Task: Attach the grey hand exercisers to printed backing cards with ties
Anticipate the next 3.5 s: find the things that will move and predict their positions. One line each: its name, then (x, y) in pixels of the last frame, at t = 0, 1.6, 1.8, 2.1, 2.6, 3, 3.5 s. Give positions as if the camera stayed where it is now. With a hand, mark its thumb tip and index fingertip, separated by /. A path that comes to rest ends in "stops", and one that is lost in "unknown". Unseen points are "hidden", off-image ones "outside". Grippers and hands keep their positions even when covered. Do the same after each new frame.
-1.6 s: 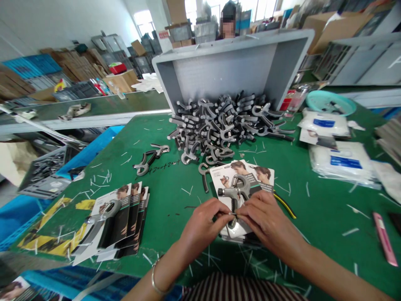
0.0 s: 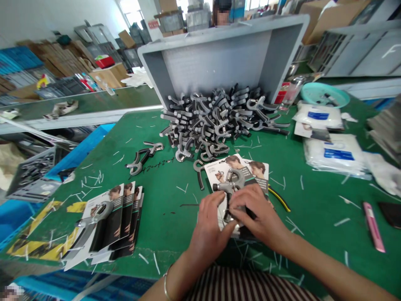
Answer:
grey hand exerciser on printed backing card: (229, 192) (207, 192) (213, 194) (217, 195) (223, 195) (203, 178) (209, 174)
yellow and black cutting pliers: (278, 197) (302, 201) (291, 216) (251, 240) (251, 227) (249, 237) (220, 239)
left hand: (232, 221)/(224, 198) (201, 198)/(192, 187) (206, 201)/(196, 187) (213, 207)/(200, 187) (218, 209)/(206, 185) (195, 184)/(190, 177) (197, 182)/(193, 173)
right hand: (234, 210)/(233, 213) (300, 198)/(291, 190) (294, 228)/(270, 208) (269, 260)/(252, 251) (258, 231)/(249, 239) (254, 250)/(238, 249) (232, 245)/(205, 251)

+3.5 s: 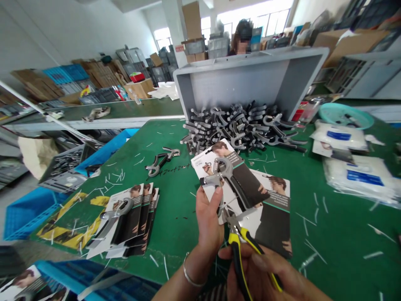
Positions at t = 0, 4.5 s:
yellow and black cutting pliers: (243, 245) (304, 224)
left hand: (219, 188)/(213, 179) (174, 169)/(169, 159)
right hand: (252, 255)/(223, 257) (232, 224)/(224, 206)

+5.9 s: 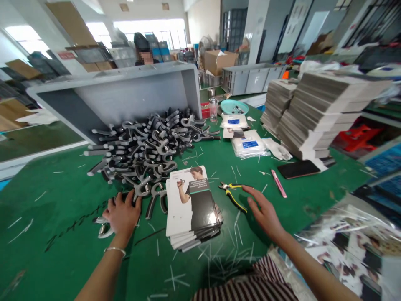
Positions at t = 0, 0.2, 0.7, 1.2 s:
left hand: (139, 196)/(133, 190) (135, 210)/(131, 199) (193, 284)/(185, 254) outside/(202, 266)
right hand: (248, 200)/(243, 189) (264, 210)/(258, 199) (240, 236)/(230, 224) (245, 241)/(232, 236)

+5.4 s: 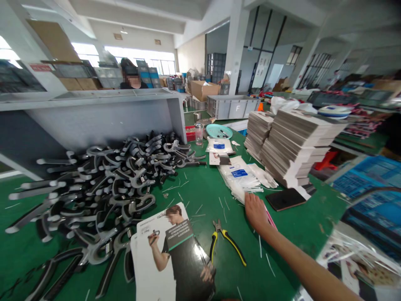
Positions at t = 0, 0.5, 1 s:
bunch of white cable ties: (243, 192) (220, 200) (227, 204)
right hand: (249, 201)/(246, 196) (230, 207)/(223, 201) (257, 218)/(250, 211)

